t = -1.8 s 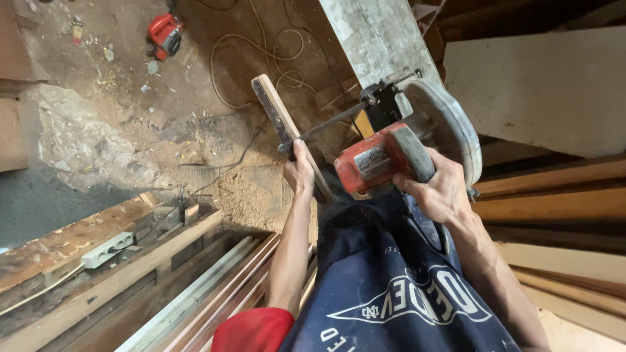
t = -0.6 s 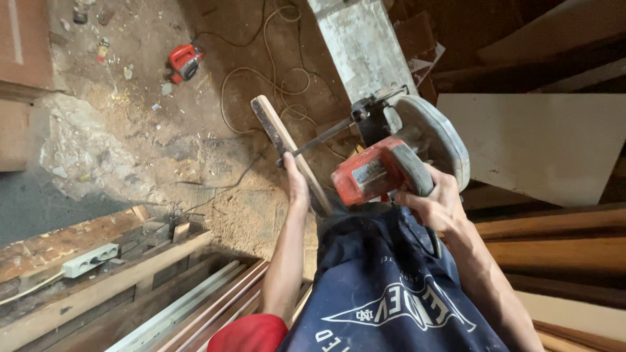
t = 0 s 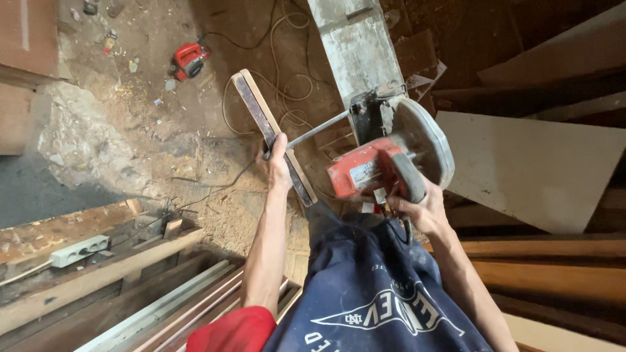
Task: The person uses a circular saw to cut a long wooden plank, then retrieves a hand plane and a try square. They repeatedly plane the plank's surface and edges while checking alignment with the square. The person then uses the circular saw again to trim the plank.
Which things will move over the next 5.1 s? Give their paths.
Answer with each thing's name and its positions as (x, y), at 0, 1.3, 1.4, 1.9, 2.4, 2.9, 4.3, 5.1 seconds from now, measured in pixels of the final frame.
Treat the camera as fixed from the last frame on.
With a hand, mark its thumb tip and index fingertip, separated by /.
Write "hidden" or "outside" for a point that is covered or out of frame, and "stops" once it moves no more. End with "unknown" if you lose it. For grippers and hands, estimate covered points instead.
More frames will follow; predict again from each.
red circular saw: (389, 156) (425, 173) (426, 172) (437, 180) (435, 179) (444, 175) (448, 196) (460, 199)
wooden saw guide fence with metal rod: (274, 139) (316, 112) (320, 111) (330, 107) (311, 91) (341, 106) (348, 109) (357, 105)
left hand: (281, 137)/(278, 134) (334, 128)/(313, 116) (338, 126)/(317, 115) (348, 123)/(327, 108) (332, 118)/(315, 102) (358, 128)/(334, 110) (361, 143)/(341, 126) (368, 141)/(350, 123)
right hand: (389, 203)/(396, 190) (413, 141)/(414, 119) (417, 133)/(424, 112) (448, 144)/(461, 121) (429, 199)/(454, 186) (448, 203)/(469, 187) (443, 155)/(448, 153) (457, 157)/(463, 152)

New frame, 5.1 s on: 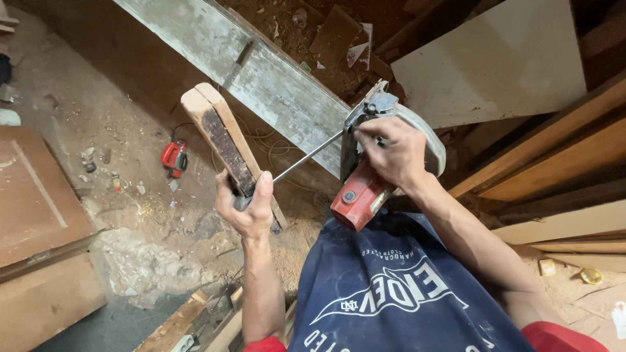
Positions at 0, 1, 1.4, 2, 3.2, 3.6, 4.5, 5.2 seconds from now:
red circular saw: (384, 164) (359, 169) (362, 168) (367, 164) (366, 144) (363, 149) (373, 149) (382, 144)
wooden saw guide fence with metal rod: (235, 154) (221, 163) (227, 158) (255, 142) (245, 124) (242, 125) (263, 110) (273, 100)
left hand: (262, 175)/(245, 168) (246, 180)/(233, 174) (253, 177)/(240, 173) (283, 159)/(266, 153) (271, 136)/(253, 130) (271, 138)/(253, 132) (292, 127)/(271, 118) (304, 114)/(281, 106)
right hand: (358, 131)/(359, 125) (340, 144)/(339, 137) (348, 145)/(340, 137) (358, 142)/(357, 127) (383, 179)/(399, 146) (334, 108)/(345, 106) (338, 112)/(338, 106) (347, 102)/(354, 91)

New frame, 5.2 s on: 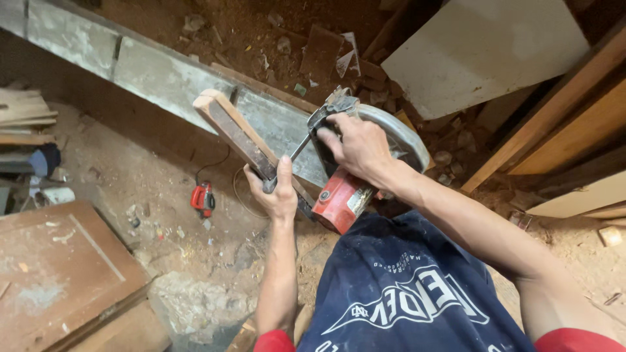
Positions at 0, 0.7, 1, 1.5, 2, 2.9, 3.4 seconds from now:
red circular saw: (366, 166) (358, 170) (350, 169) (348, 175) (339, 178) (344, 174) (305, 218)
wooden saw guide fence with metal rod: (254, 152) (251, 158) (248, 160) (260, 151) (252, 164) (263, 153) (274, 213)
left hand: (284, 158)/(264, 153) (283, 167)/(268, 164) (280, 168)/(266, 167) (282, 160)/(271, 155) (284, 170)/(271, 168) (288, 163)/(278, 159) (285, 209)/(290, 205)
right hand: (323, 136)/(327, 124) (323, 154)/(317, 144) (323, 142)/(332, 108) (323, 150)/(329, 117) (321, 161)/(319, 123) (379, 219)/(385, 190) (334, 242)/(323, 222)

